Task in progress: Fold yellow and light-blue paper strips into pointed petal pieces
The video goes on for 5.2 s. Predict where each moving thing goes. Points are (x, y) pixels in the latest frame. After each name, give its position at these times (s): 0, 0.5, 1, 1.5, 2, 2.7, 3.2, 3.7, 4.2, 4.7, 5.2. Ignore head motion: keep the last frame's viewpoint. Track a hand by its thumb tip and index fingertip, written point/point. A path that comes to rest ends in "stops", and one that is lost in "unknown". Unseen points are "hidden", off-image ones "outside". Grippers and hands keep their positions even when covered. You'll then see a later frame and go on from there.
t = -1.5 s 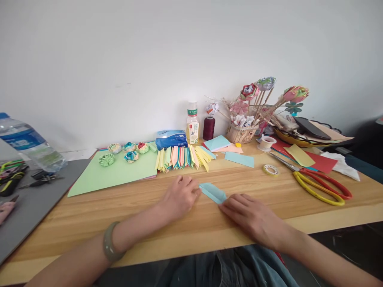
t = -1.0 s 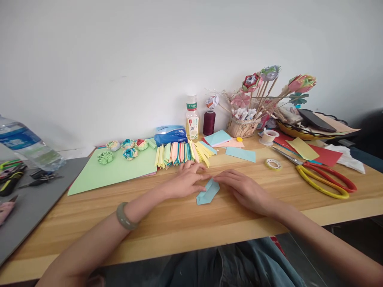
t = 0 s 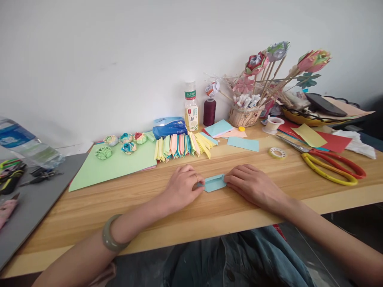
left hand: (202, 187)/(204, 186) (205, 186)/(204, 188) (205, 185)/(205, 188) (205, 184)/(204, 187) (204, 183)/(204, 188) (203, 183)/(205, 179) (214, 201)/(218, 182) (208, 206)/(214, 188) (204, 207)/(213, 190) (204, 208)/(213, 186) (202, 199)/(211, 190)
right hand: (229, 183)/(226, 184) (228, 184)/(222, 182) (226, 180)/(224, 184) (224, 178)/(225, 184) (225, 176)/(226, 183) (225, 178)/(226, 181) (223, 197)/(213, 178) (220, 207)/(212, 178) (236, 195)/(222, 176) (224, 207)/(211, 180) (250, 165)/(271, 124)

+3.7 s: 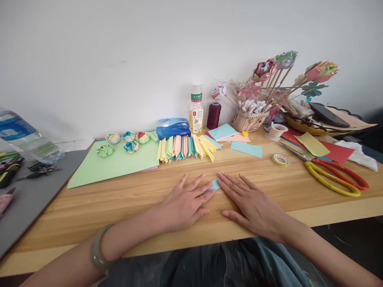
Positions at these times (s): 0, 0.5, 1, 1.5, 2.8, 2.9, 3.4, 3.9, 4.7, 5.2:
left hand: (210, 211)/(216, 192) (206, 211)/(216, 194) (206, 212)/(216, 190) (205, 202)/(214, 194) (203, 203)/(213, 195) (203, 203)/(213, 195) (204, 203)/(214, 195) (204, 204)/(213, 195) (203, 204)/(212, 195) (212, 196)/(207, 196)
right hand: (222, 212)/(215, 181) (238, 200)/(225, 180) (227, 212)/(214, 184) (258, 171)/(283, 131) (230, 180)/(222, 180) (230, 181)/(224, 182) (223, 178)/(223, 180) (228, 178)/(222, 179) (235, 182)/(221, 180) (225, 186)/(224, 188)

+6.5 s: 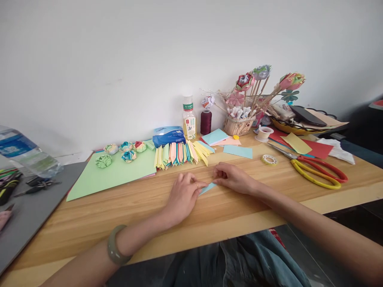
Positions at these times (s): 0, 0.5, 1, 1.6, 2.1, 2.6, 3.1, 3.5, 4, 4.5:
light-blue folded paper petal: (207, 188) (208, 186) (201, 186) (211, 182) (204, 188) (214, 192) (207, 146) stops
left hand: (199, 188)/(209, 185) (197, 189)/(206, 187) (201, 191)/(203, 184) (191, 181)/(192, 186) (202, 185)/(200, 192) (201, 184)/(203, 195) (198, 186)/(201, 196) (200, 188)/(202, 199) stops
right hand: (215, 181)/(215, 179) (222, 173)/(219, 176) (210, 185)/(208, 187) (222, 179)/(226, 185) (210, 188)/(214, 198) (229, 192)/(227, 201) (216, 147)/(219, 149) (207, 168)/(204, 169) (193, 147)/(193, 141) (195, 144)/(195, 139)

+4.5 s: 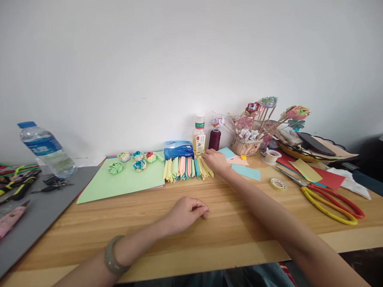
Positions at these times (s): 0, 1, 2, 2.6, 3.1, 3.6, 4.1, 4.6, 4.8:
light-blue paper strip: (246, 172) (243, 174) (227, 221) (224, 218) (226, 218) (230, 218) (232, 218) (229, 217) (228, 216)
left hand: (206, 208)/(208, 219) (205, 206)/(208, 216) (211, 231)/(215, 228) (208, 228)/(212, 234) (208, 228)/(211, 235) (211, 229)/(211, 237) (215, 235)/(214, 237) (215, 262)/(218, 244) (215, 253)/(220, 237)
right hand: (203, 160)/(202, 155) (251, 182)/(248, 183) (236, 220)/(230, 205) (235, 215)/(236, 212) (235, 214)/(238, 214) (240, 210)/(239, 208) (230, 248)/(221, 231) (232, 245)/(222, 230) (232, 245)/(222, 230)

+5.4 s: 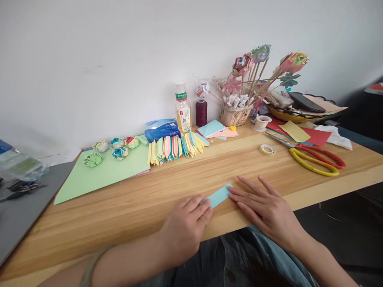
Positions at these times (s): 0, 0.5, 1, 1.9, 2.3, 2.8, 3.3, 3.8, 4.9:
light-blue paper strip: (217, 197) (221, 194) (219, 196) (217, 202) (215, 183) (202, 169) (204, 170) (210, 175) (210, 177)
left hand: (203, 222)/(213, 211) (217, 206)/(223, 200) (198, 216)/(209, 212) (188, 211)/(208, 217) (195, 184)/(206, 178) (206, 184)/(215, 177) (201, 180)/(205, 180) (197, 183)/(201, 180) (199, 197)/(202, 193)
right hand: (241, 205)/(228, 196) (241, 202)/(229, 195) (248, 202)/(233, 188) (243, 201)/(232, 191) (227, 188)/(223, 179) (218, 186)/(208, 172) (219, 178)/(205, 181) (212, 188)/(209, 191) (213, 183)/(214, 189)

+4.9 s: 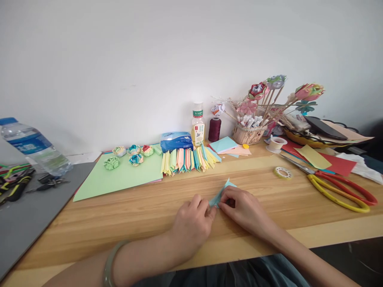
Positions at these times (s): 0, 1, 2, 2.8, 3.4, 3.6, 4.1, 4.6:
light-blue paper strip: (221, 195) (218, 201) (224, 218) (223, 219) (223, 219) (223, 219) (222, 215) (216, 189)
left hand: (209, 215)/(212, 211) (205, 204)/(210, 201) (211, 200)/(208, 201) (211, 199)/(206, 201) (211, 201)/(210, 200) (211, 200)/(210, 199) (209, 198)/(210, 197) (210, 208)/(210, 210)
right hand: (224, 202)/(225, 208) (217, 230)/(210, 221) (221, 197)/(217, 200) (220, 198)/(218, 203) (221, 201)/(217, 200) (222, 201)/(217, 202) (241, 221)/(235, 226) (223, 204)/(218, 207)

